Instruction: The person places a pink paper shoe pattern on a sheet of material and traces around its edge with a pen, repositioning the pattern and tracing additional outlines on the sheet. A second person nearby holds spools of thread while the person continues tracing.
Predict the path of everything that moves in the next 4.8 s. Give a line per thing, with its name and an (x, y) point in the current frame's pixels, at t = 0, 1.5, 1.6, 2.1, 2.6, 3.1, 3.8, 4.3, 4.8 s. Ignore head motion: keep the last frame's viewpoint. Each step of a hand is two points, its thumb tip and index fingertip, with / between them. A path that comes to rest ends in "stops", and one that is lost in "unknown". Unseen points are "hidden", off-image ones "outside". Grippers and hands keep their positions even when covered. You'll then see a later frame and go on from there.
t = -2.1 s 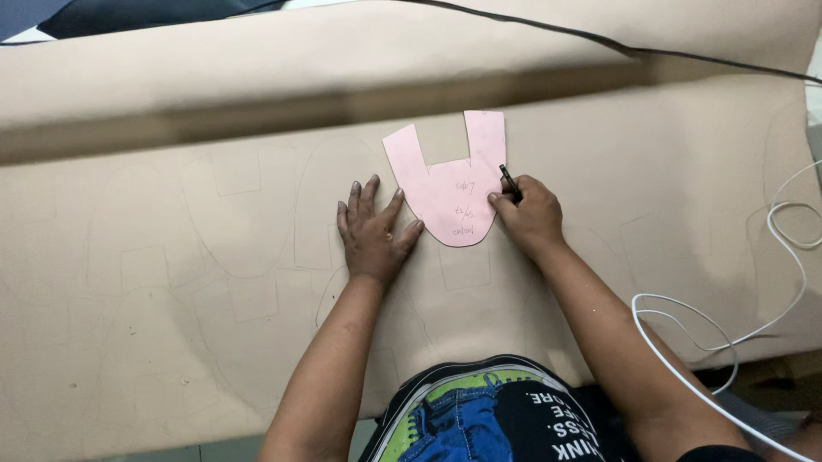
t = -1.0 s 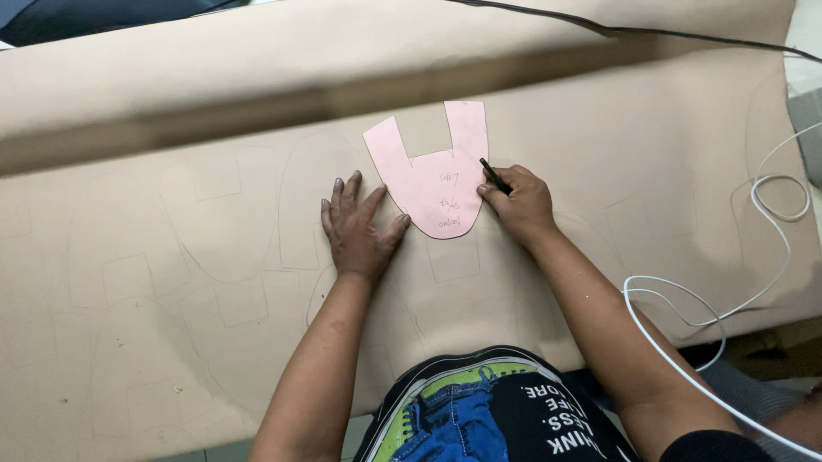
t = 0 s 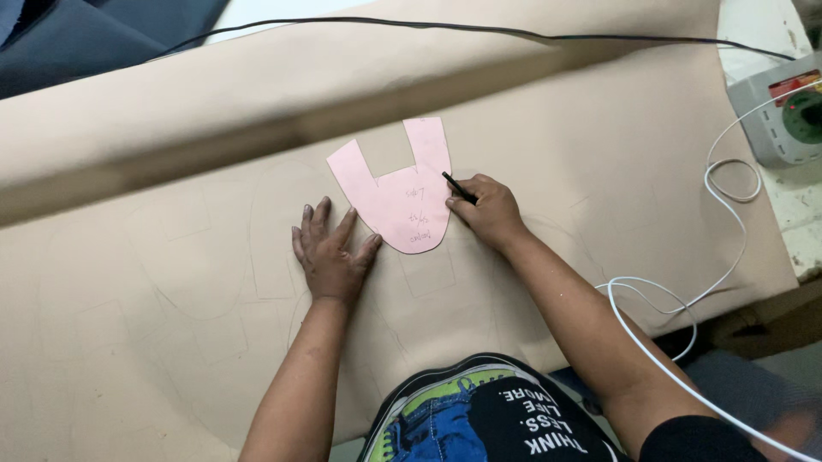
black pen: (460, 189) (460, 192) (461, 191) (459, 195) (458, 194) (376, 195) (326, 177) (322, 135) (365, 119)
left hand: (381, 237)/(354, 211) (396, 249)/(362, 206) (394, 250)/(364, 210) (396, 249)/(360, 213) (392, 248)/(362, 211) (429, 244)/(423, 221) (406, 219)/(395, 198) (400, 234)/(371, 181) (406, 237)/(381, 198)
right hand: (450, 200)/(450, 188) (453, 220)/(454, 184) (453, 220)/(455, 185) (451, 220)/(453, 187) (452, 220)/(454, 187) (369, 210)/(374, 206) (324, 189)/(339, 183) (311, 146)/(317, 142) (352, 125)/(359, 123)

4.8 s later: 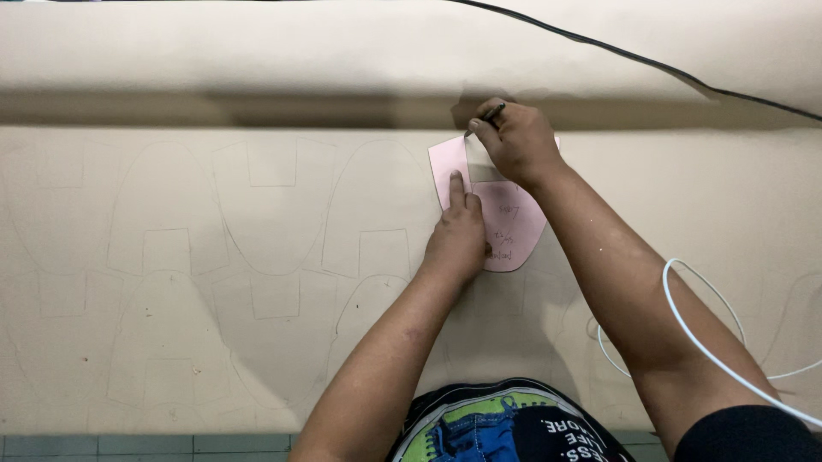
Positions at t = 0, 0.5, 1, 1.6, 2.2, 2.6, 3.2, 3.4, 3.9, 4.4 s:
black pen: (487, 119) (530, 157) (540, 115) (593, 126) (569, 252) (519, 288) (483, 205) (522, 229) (540, 256) (546, 256)
left hand: (484, 248)/(470, 201) (471, 234)/(501, 194) (499, 247)/(523, 183) (479, 224)/(519, 182) (478, 241)/(483, 187) (478, 246)/(462, 192) (431, 206)/(456, 186) (432, 267)/(433, 235) (376, 360)/(366, 329) (370, 345)/(367, 306)
right hand: (473, 121)/(477, 120) (518, 164)/(527, 167) (526, 118)/(531, 116) (578, 127)/(582, 128) (552, 251)/(559, 245) (506, 288)/(512, 282) (467, 207)/(469, 202) (524, 243)/(517, 222) (537, 272)/(544, 254) (544, 267)/(548, 257)

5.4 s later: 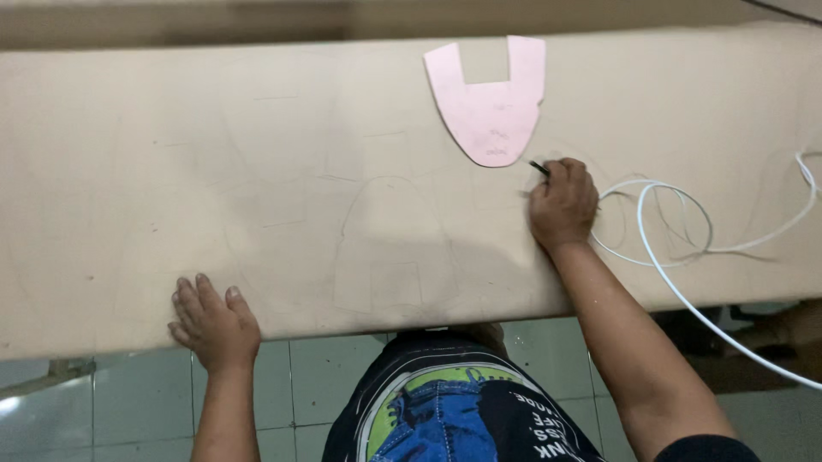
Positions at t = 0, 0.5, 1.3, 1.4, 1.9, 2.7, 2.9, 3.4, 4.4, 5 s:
black pen: (542, 169) (537, 343) (729, 353) (648, 357) (640, 251) (635, 199) (640, 206) (781, 325) (767, 335) (597, 193)
left hand: (233, 291)/(198, 275) (348, 271)/(312, 243) (407, 253)/(373, 217) (407, 252)/(373, 217) (408, 251)/(376, 215) (408, 253)/(378, 218) (409, 253)/(378, 217) (408, 253)/(376, 217) (405, 254)/(373, 218) (409, 252)/(388, 215)
right hand: (543, 180)/(548, 158) (553, 353)/(542, 303) (701, 340)/(698, 334) (638, 360)/(630, 363) (653, 232)/(605, 241) (618, 192)/(609, 188) (624, 199)/(614, 196) (748, 297)/(753, 293) (734, 310)/(729, 308) (611, 206)/(609, 192)

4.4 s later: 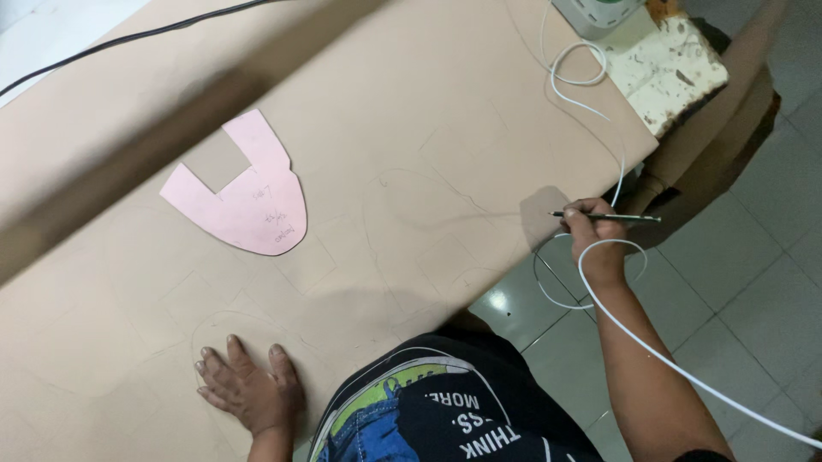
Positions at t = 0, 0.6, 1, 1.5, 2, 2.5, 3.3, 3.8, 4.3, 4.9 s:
pink paper shoe pattern: (248, 200) (248, 200) (248, 200) (248, 200) (248, 197) (255, 205) (337, 116) stops
black pen: (606, 217) (401, 187) (410, 182) (405, 189) (287, 140) (259, 116) (407, 107) (400, 106) stops
left hand: (277, 351)/(228, 339) (276, 349)/(238, 330) (95, 438)/(37, 445) (118, 370)/(82, 366) (239, 286)/(201, 270) (237, 288)/(203, 274) (339, 214)/(313, 192) (334, 214)/(319, 202) (332, 212)/(324, 202) (334, 213)/(327, 205)
right hand: (571, 211)/(569, 210) (418, 191)/(408, 180) (430, 190)/(427, 184) (415, 191)/(414, 181) (294, 160)/(288, 124) (270, 139)/(271, 123) (407, 132)/(412, 114) (404, 129)/(408, 110) stops

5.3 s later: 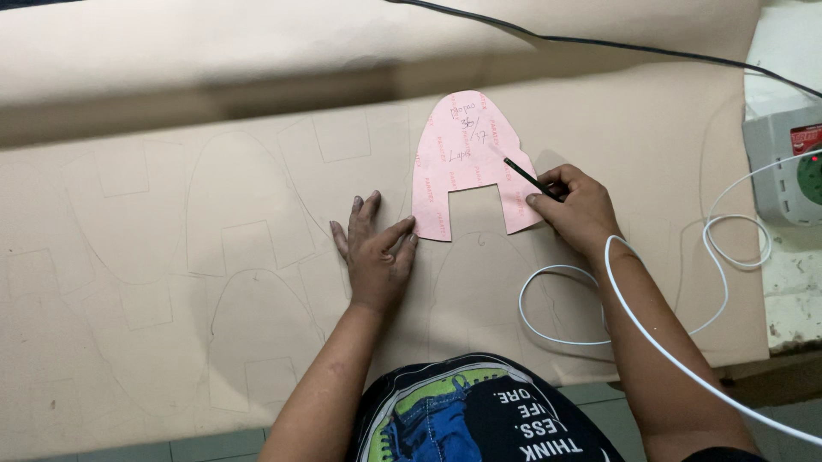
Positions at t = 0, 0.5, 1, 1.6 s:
left hand: (416, 237)/(413, 226) (416, 238)/(413, 226) (415, 238)/(413, 227) (427, 230)/(435, 212)

